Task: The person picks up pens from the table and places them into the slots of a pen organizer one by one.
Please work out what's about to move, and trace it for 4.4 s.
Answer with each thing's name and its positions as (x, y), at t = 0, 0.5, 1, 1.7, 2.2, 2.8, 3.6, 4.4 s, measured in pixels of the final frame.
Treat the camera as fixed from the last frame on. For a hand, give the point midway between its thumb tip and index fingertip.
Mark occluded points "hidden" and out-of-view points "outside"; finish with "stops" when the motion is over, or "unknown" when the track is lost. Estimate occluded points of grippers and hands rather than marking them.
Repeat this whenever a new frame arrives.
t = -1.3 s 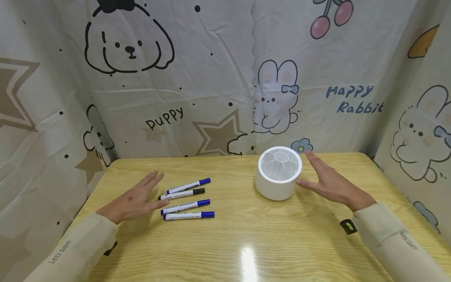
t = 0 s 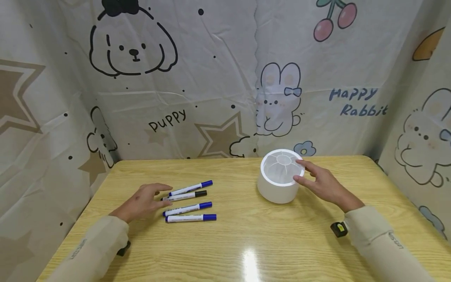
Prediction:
white marker with blue cap: (190, 188) (190, 188) (191, 188) (191, 187) (194, 183) (198, 176) (211, 160) (226, 151)
left hand: (174, 193) (175, 189) (177, 190) (178, 188) (179, 181) (186, 168) (199, 152) (214, 141)

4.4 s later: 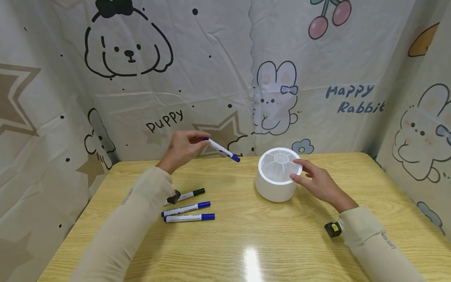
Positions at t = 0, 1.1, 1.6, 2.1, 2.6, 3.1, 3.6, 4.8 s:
white marker with blue cap: (223, 150) (244, 142) (254, 140) (258, 143) (269, 148) stops
left hand: (210, 141) (232, 131) (243, 129) (253, 131) (252, 133) (233, 138) (217, 147) (176, 184)

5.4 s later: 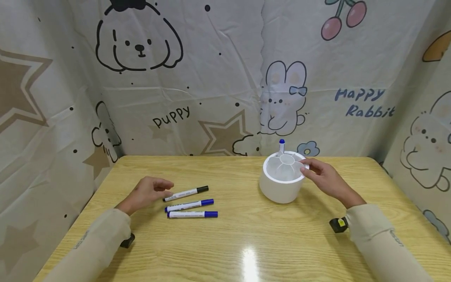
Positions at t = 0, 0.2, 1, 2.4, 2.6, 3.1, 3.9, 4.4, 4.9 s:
white marker with black cap: (185, 193) (185, 193) (186, 194) (194, 175) (199, 170) (209, 161) (228, 152) (237, 146) (248, 145)
left hand: (175, 188) (173, 190) (175, 195) (186, 166) (190, 161) (199, 154) (217, 144) (225, 138) (236, 136)

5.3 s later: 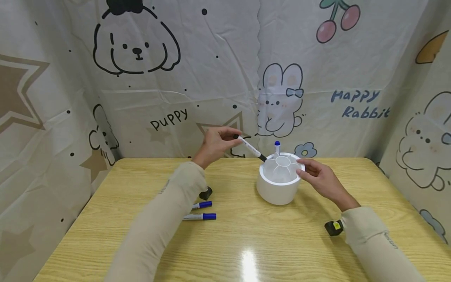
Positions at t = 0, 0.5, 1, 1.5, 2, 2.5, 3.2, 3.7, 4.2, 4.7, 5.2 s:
white marker with black cap: (252, 149) (256, 152) (271, 151) stops
white marker with blue cap: (201, 205) (201, 205) (201, 205) (201, 205) (201, 205) (201, 205) (201, 205) (201, 205) (201, 205) (184, 210) (186, 202)
left hand: (242, 138) (249, 140) (253, 140) (236, 154) (219, 165) (205, 177) (188, 192) (181, 200) (177, 206) (172, 207) (173, 193)

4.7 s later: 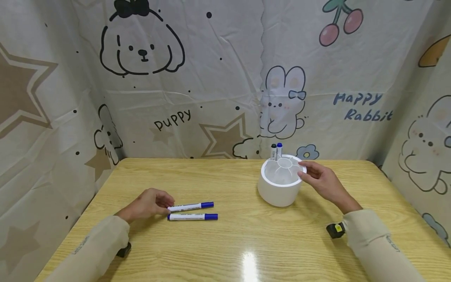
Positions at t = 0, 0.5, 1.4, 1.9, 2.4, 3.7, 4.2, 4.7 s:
white marker with blue cap: (190, 207) (193, 199) (195, 190) (195, 185) (202, 177) (219, 163) (228, 159) (235, 156)
left hand: (174, 207) (176, 193) (182, 175) (186, 168) (192, 162) (207, 148) (216, 143) (222, 141)

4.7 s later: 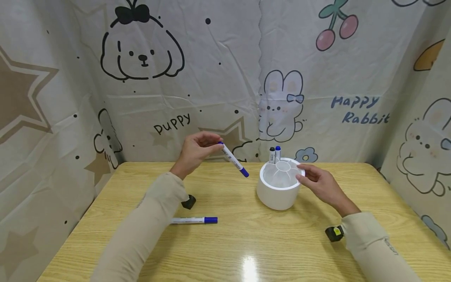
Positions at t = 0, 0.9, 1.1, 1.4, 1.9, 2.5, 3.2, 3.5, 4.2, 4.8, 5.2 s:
white marker with blue cap: (234, 159) (247, 157) (250, 158) (254, 160) (259, 164) (269, 176) stops
left hand: (221, 144) (234, 142) (238, 143) (242, 144) (249, 149) (237, 160) (207, 178) (196, 189) (183, 211) (175, 220) (176, 214)

